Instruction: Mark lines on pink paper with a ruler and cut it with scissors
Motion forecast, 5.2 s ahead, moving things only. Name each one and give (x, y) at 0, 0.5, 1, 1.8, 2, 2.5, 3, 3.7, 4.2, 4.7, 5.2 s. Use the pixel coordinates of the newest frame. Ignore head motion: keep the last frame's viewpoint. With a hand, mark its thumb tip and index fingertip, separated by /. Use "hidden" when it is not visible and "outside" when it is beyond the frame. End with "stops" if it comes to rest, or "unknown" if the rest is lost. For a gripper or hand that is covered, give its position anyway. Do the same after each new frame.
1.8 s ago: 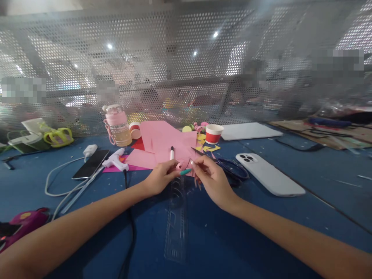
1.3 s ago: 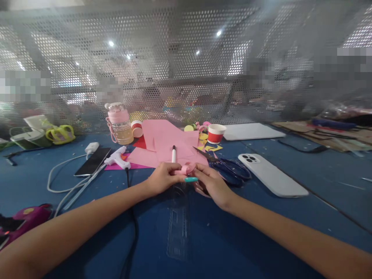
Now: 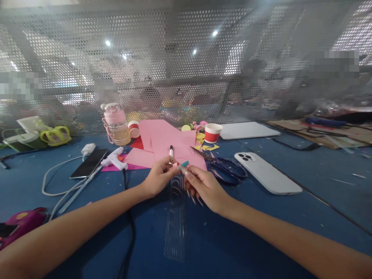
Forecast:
left hand: (187, 165)/(177, 169) (185, 164)/(181, 165) (184, 173)/(180, 184) (186, 173)/(184, 176) (185, 173)/(185, 177) (187, 173)/(180, 181) (189, 177)/(184, 178) (188, 172)/(188, 178) (186, 169)/(185, 178) (188, 171)/(185, 180) (190, 172)/(185, 186)
right hand: (183, 172)/(187, 184) (191, 158)/(194, 175) (190, 159)/(195, 177) (184, 165)/(192, 181) (184, 165)/(192, 182) (186, 161)/(194, 181) (183, 162)/(189, 181) (185, 163)/(193, 184) (186, 165)/(193, 183) (185, 166)/(193, 186) (184, 165)/(191, 182)

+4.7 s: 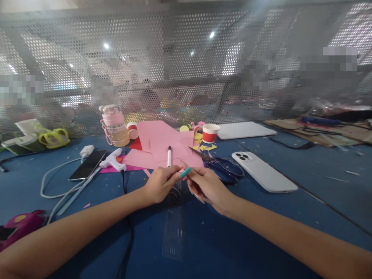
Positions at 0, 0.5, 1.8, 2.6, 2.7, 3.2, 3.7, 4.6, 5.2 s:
left hand: (185, 172)/(183, 180) (187, 172)/(183, 187) (185, 173)/(184, 169) (185, 173)/(182, 182) (184, 172)/(181, 181) (186, 172)/(182, 179) (188, 173)/(182, 177) (180, 168)/(178, 179) (181, 172)/(178, 183)

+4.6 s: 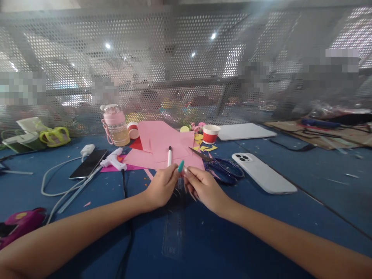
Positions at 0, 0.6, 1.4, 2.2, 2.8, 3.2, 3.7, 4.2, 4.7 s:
left hand: (180, 168)/(178, 179) (182, 172)/(178, 183) (190, 175)/(182, 175) (179, 167)/(178, 177) (181, 166)/(178, 177) (181, 167)/(179, 174) (187, 171)/(180, 180) (188, 168)/(183, 177) (183, 166)/(180, 179)

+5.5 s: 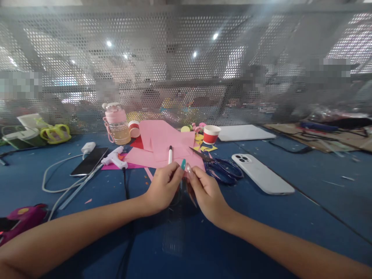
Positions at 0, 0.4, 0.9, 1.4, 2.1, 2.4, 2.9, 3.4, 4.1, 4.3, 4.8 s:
left hand: (183, 167)/(179, 180) (182, 167)/(177, 180) (179, 162)/(179, 177) (184, 167)/(179, 179) (184, 167)/(180, 178) (190, 169)/(184, 184) (191, 170)/(185, 183) (181, 158)/(180, 182) (186, 167)/(181, 180) (186, 169)/(180, 181) (182, 165)/(179, 180)

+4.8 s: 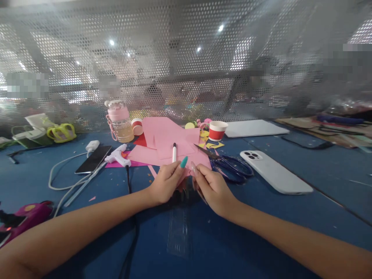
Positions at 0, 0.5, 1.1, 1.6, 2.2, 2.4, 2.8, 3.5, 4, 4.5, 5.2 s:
pink paper strip: (188, 172) (191, 171) (189, 172) (191, 180) (191, 181) (191, 182) (190, 178) (196, 204) (200, 203) (200, 208) (200, 210)
left hand: (186, 162)/(183, 178) (184, 172)/(186, 172) (190, 166)/(197, 172) (198, 169)/(201, 174) (195, 167)/(202, 169) (201, 176)/(199, 165) (196, 172)/(192, 165) (191, 164)/(186, 162) (182, 155)/(185, 163) (193, 164)/(188, 174) (187, 167)/(184, 178)
right hand: (191, 168)/(198, 183) (195, 166)/(200, 182) (192, 169)/(195, 178) (195, 166)/(206, 166) (194, 162)/(206, 162) (192, 164)/(202, 162) (200, 161)/(193, 172) (201, 153)/(198, 174) (191, 161)/(196, 180) (191, 164)/(200, 182) (189, 165)/(198, 183)

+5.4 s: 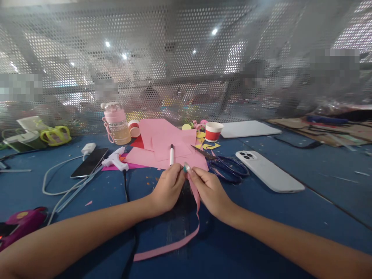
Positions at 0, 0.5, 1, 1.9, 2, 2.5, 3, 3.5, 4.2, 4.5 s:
pink paper strip: (198, 214) (183, 209) (184, 211) (165, 188) (167, 188) (174, 192) (165, 177) (167, 198) (183, 191) (170, 184)
left hand: (186, 169)/(182, 179) (182, 162)/(179, 173) (185, 169)/(181, 178) (185, 167)/(188, 167) (183, 164)/(184, 170) (184, 168)/(179, 171) (190, 168)/(181, 172) (198, 177)/(191, 176) (183, 167)/(183, 164) (183, 166)/(184, 167)
right hand: (187, 167)/(194, 184) (186, 178)/(185, 174) (187, 181)/(191, 180) (182, 179)/(188, 186) (181, 179)/(187, 188) (178, 187)/(187, 192) (180, 183)/(190, 192) (187, 178)/(205, 190) (179, 181)/(193, 183) (180, 180)/(194, 182)

